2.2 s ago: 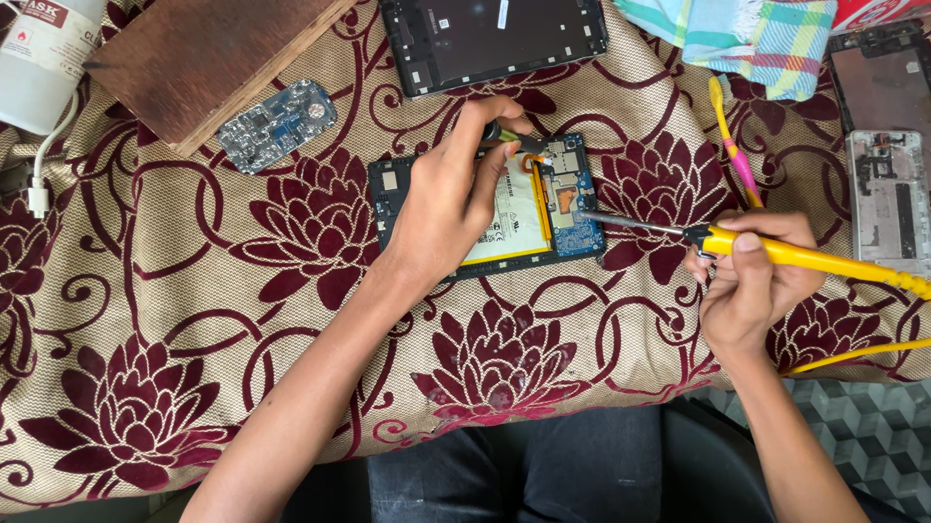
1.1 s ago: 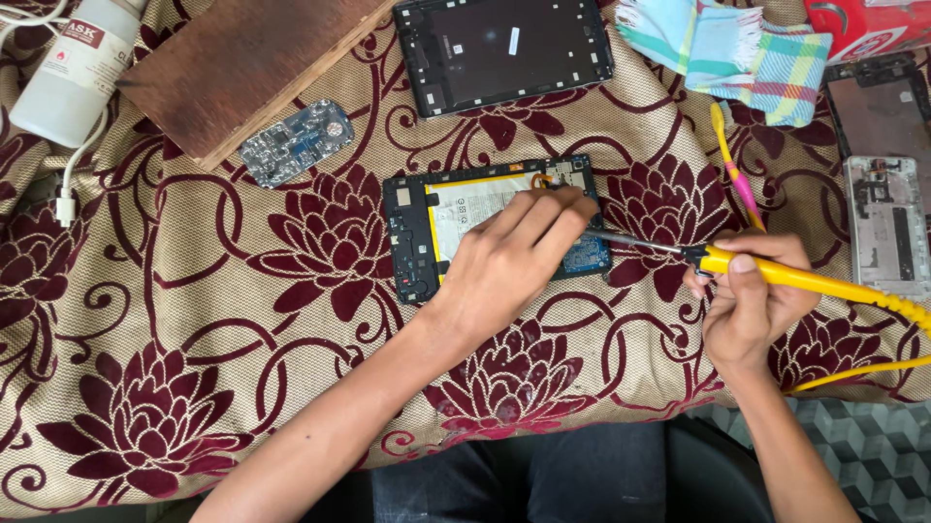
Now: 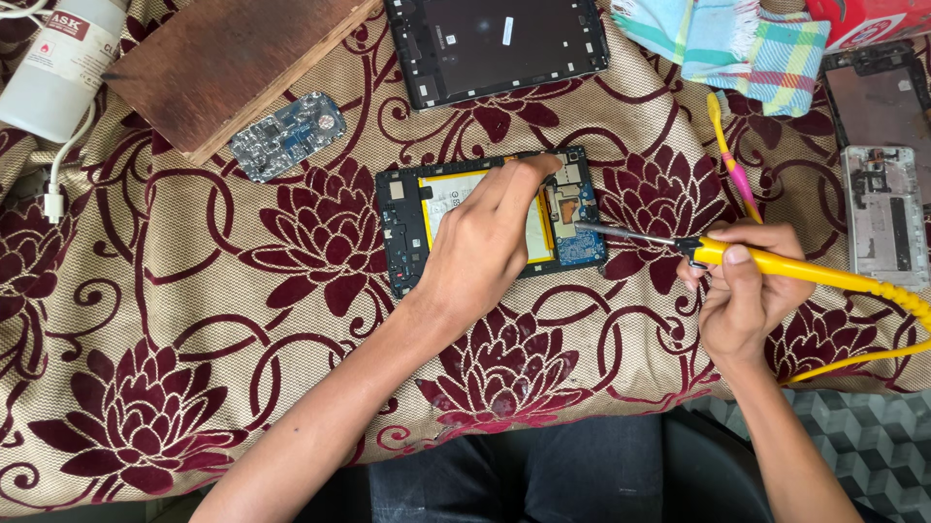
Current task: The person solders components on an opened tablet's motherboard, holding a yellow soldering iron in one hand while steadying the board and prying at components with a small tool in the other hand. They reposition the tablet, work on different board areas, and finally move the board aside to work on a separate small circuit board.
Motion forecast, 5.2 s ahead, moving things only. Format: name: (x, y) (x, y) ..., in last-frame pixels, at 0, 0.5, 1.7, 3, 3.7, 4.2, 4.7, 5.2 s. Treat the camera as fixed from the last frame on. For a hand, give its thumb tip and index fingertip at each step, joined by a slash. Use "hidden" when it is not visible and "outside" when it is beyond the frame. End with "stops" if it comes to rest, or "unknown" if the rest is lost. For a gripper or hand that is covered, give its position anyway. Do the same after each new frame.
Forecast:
left hand: (505, 222)/(548, 167) (505, 221)/(547, 167) (506, 226)/(551, 174) (505, 224)/(554, 172) (505, 221)/(551, 170) (506, 211)/(545, 145) (510, 200)/(542, 137) (509, 205)/(543, 137)

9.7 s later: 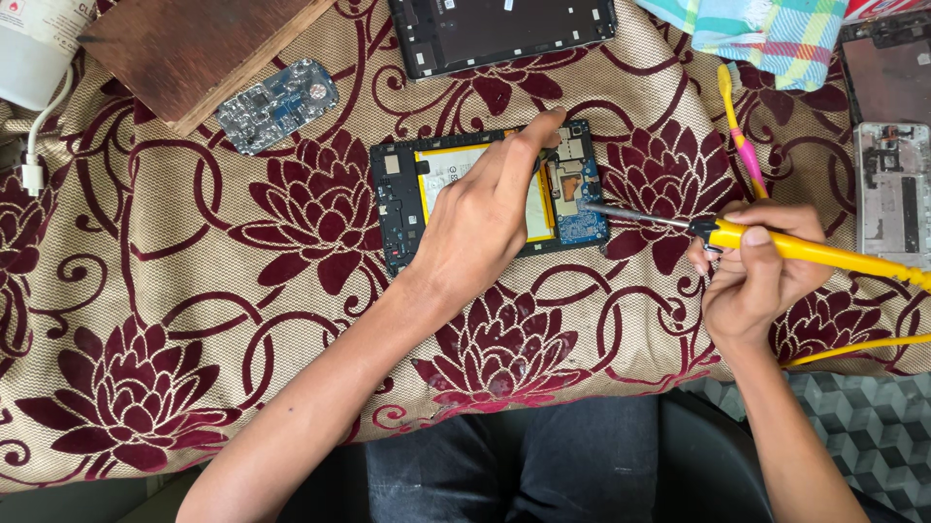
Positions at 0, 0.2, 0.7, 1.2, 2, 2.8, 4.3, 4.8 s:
yellow soldering iron: (777, 244) (776, 244) (774, 244) (804, 217) (771, 135) (762, 138) (749, 144) (743, 143)
small green and black screwdriver: hidden hidden hidden (527, 132) (518, 123) (518, 125) (514, 98) (519, 106)
left hand: (502, 189)/(547, 113) (502, 188)/(549, 111) (500, 185)/(547, 109) (520, 148)/(524, 81) (517, 134)/(521, 88) (515, 137)/(521, 83) (511, 103)/(490, 61) (519, 117)/(500, 75)
right hand: (760, 227)/(746, 226) (759, 228)/(745, 227) (755, 229)/(740, 229) (795, 193)/(776, 196) (763, 77)/(748, 98) (746, 88)/(735, 109) (728, 93)/(720, 104) (725, 96)/(715, 107)

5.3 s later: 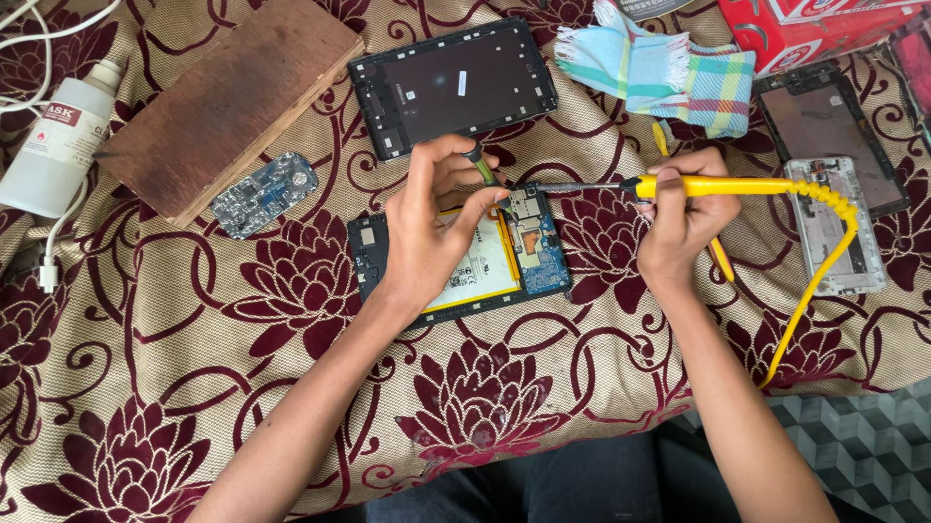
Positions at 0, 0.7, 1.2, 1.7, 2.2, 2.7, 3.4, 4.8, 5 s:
right hand: (666, 152)/(658, 160) (668, 157)/(661, 164) (671, 159)/(662, 167) (669, 165)/(662, 172) (668, 164)/(660, 172) (667, 166)/(660, 173) stops

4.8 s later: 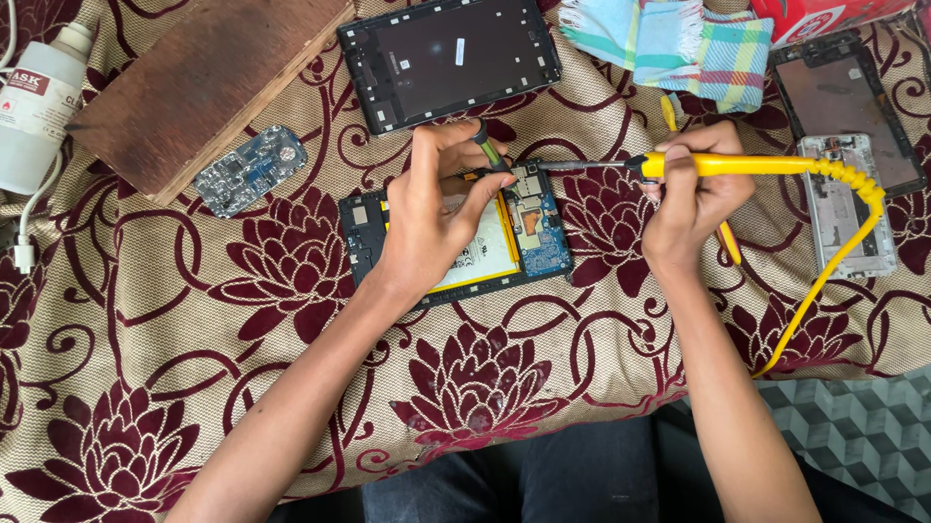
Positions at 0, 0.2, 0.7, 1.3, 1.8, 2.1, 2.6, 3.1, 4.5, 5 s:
yellow soldering iron: (698, 164) (699, 164) (697, 165) (692, 161) (691, 158) (691, 159) (695, 161) (722, 177) (734, 179) (766, 266)
left hand: (505, 177)/(469, 134) (504, 177)/(470, 133) (504, 177)/(470, 133) (505, 177)/(471, 131) (507, 177)/(472, 129) (504, 176)/(468, 130) (504, 173)/(469, 128) (506, 174)/(466, 125) (501, 166)/(471, 117) (513, 164)/(479, 112)
right hand: (678, 146)/(673, 156) (679, 143)/(673, 154) (675, 143)/(671, 153) (671, 145)/(665, 151) (670, 143)/(667, 149) (670, 144)/(665, 149) (674, 144)/(667, 150) (706, 151)/(695, 169) (713, 127)/(708, 137) (758, 246)/(742, 249)

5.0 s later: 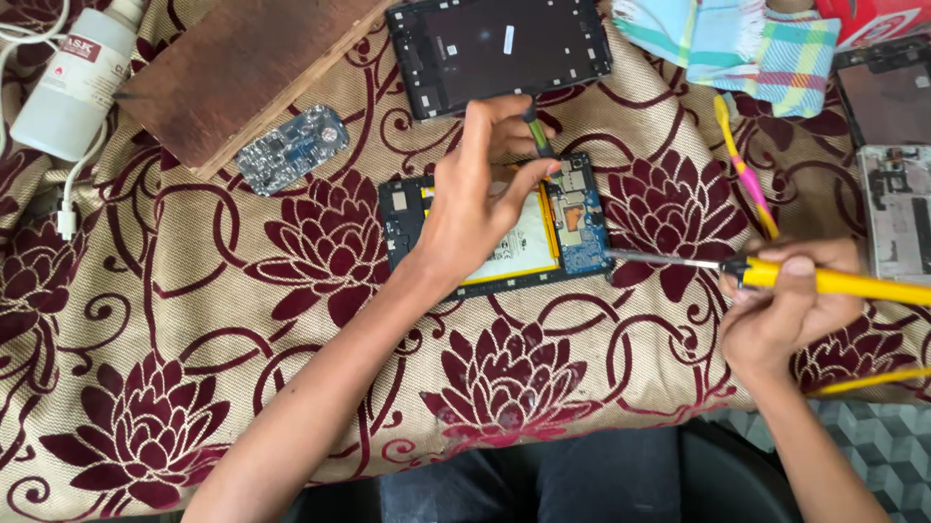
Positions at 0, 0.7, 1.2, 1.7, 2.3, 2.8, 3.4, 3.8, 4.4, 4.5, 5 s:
yellow soldering iron: (809, 279) (782, 293) (779, 291) (782, 291) (784, 288) (789, 287) (787, 287) (787, 287) (785, 282) stops
small green and black screwdriver: (540, 138) (533, 147) (533, 144) (533, 145) (538, 152) (603, 215) (592, 200) hidden hidden hidden hidden
left hand: (552, 159)/(523, 104) (543, 171)/(511, 117) (542, 169)/(512, 116) (544, 168)/(513, 117) (546, 176)/(524, 129) (585, 226)/(613, 214) (560, 236)/(624, 187) (544, 237)/(619, 165) (564, 222)/(610, 148) (562, 221)/(609, 146) (569, 204)/(590, 141)
right hand: (802, 258)/(782, 260) (773, 268)/(753, 270) (763, 274)/(749, 269) (770, 276)/(748, 273) (769, 272)/(746, 270) (778, 269)/(755, 269) (772, 271)/(754, 267) (776, 271)/(755, 268) (769, 266)/(747, 265) stops

